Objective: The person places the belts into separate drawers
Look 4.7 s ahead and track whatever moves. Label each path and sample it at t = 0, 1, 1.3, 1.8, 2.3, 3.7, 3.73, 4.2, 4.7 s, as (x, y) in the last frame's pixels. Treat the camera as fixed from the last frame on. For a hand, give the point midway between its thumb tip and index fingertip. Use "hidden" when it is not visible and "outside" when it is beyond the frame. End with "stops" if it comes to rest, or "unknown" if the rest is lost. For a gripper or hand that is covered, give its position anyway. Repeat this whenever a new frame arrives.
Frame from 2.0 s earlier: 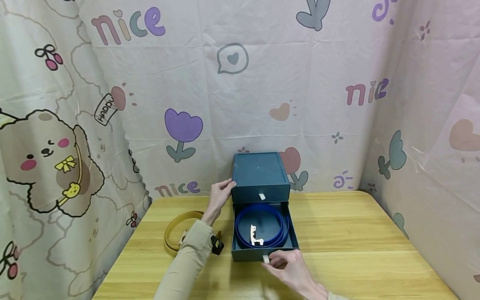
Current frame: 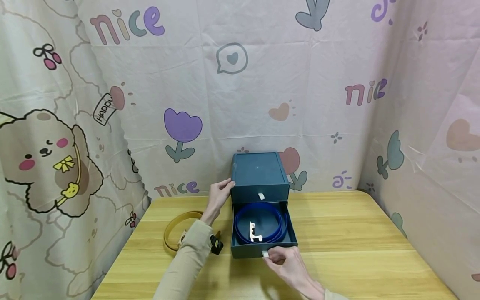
teal middle drawer: (264, 244) (263, 238) (263, 237) (262, 234) (262, 231) (262, 223) (262, 223) (262, 221) (261, 218)
right hand: (261, 262) (259, 254) (258, 252) (258, 249) (258, 245) (257, 235) (257, 235) (257, 232) (257, 229)

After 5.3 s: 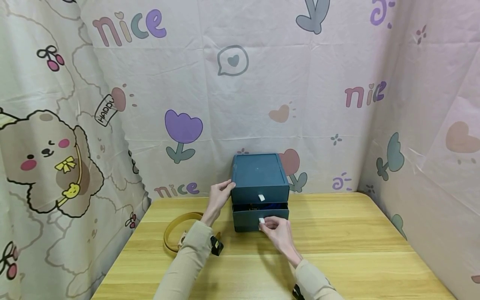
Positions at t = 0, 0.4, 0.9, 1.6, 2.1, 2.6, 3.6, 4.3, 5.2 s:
right hand: (256, 227) (256, 224) (256, 221) (256, 218) (256, 217) (256, 217) (255, 218) (258, 210) (278, 180)

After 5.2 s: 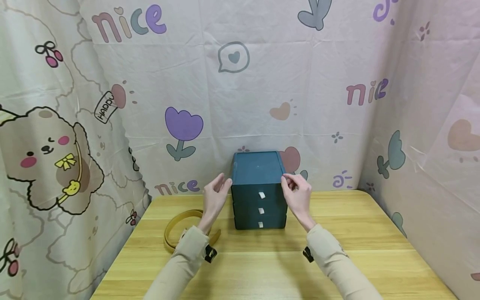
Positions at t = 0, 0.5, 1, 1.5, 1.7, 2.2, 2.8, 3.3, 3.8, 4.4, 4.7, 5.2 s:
left hand: (222, 178) (222, 195) (236, 211) (247, 220) (251, 223) (256, 228) stops

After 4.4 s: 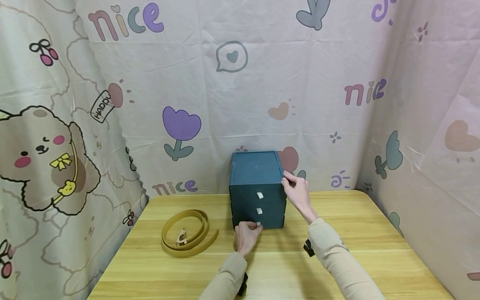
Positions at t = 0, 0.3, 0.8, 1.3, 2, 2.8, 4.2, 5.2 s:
teal bottom drawer: (259, 223) (259, 222) (259, 222) (259, 223) (259, 225) (259, 228) (259, 232) (260, 236)
left hand: (256, 228) (256, 228) (256, 229) (256, 230) (257, 234) (257, 238) (257, 245) (257, 252)

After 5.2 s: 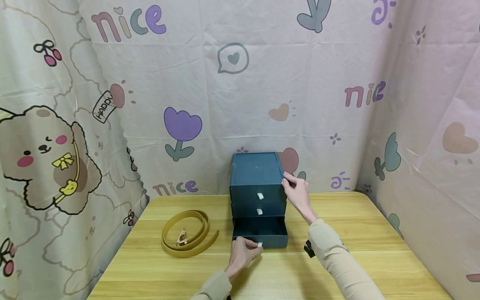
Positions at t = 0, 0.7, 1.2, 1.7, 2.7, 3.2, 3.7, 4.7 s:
teal bottom drawer: (260, 236) (260, 238) (261, 242) (262, 244) (262, 250) stops
left hand: (257, 252) (257, 257) (259, 262) (259, 266) (260, 275) (261, 278) stops

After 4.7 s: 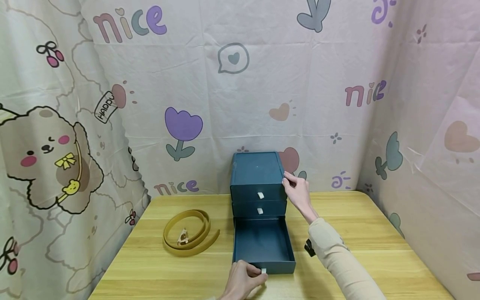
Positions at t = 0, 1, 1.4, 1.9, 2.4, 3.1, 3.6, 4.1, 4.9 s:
left hand: (262, 280) (244, 262) (220, 235) (204, 228) (203, 234) (203, 241) (202, 240) (204, 236) (203, 233)

